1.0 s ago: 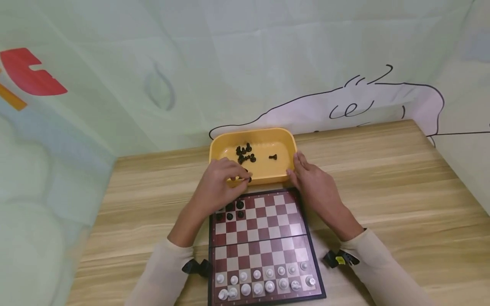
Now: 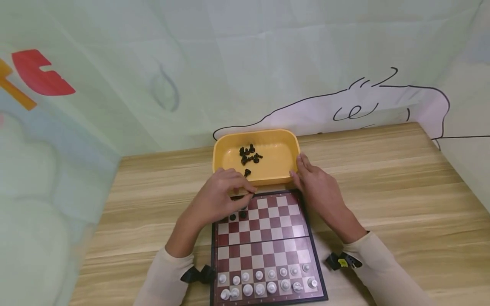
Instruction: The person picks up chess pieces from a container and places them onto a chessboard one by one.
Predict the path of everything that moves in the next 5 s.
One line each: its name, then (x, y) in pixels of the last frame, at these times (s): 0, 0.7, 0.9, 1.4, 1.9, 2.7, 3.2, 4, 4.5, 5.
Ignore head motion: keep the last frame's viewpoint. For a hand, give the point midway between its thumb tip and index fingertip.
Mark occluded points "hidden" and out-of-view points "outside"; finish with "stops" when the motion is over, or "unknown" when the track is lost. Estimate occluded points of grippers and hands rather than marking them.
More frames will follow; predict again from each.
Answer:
black chess pawn: (253, 196) (254, 211) stops
left hand: (244, 194) (246, 208) (246, 210) (246, 212) (246, 213) (245, 213) (245, 207) (226, 178) (220, 174) (218, 170)

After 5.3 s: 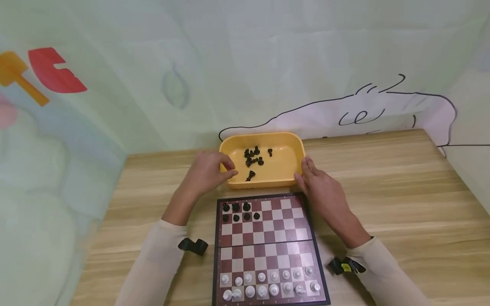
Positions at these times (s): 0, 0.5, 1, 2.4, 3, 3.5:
left hand: (227, 171) (239, 165) (245, 159) (241, 161) stops

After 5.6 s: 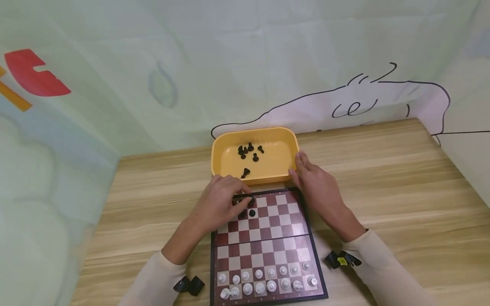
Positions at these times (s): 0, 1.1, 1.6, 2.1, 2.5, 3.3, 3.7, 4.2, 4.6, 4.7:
left hand: (241, 196) (241, 199) (240, 200) (236, 196) (221, 178) (215, 169) stops
right hand: (284, 163) (284, 163) (283, 163) (283, 163) (283, 163) (283, 164) (281, 163) (281, 163) (273, 155) (271, 154)

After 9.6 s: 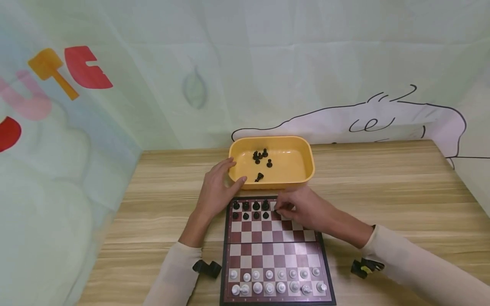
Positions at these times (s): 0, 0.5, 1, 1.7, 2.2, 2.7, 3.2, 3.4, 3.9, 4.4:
right hand: (268, 211) (268, 215) (268, 215) (264, 210) (263, 178) (254, 170) (246, 179) (244, 180) (242, 180) (243, 175)

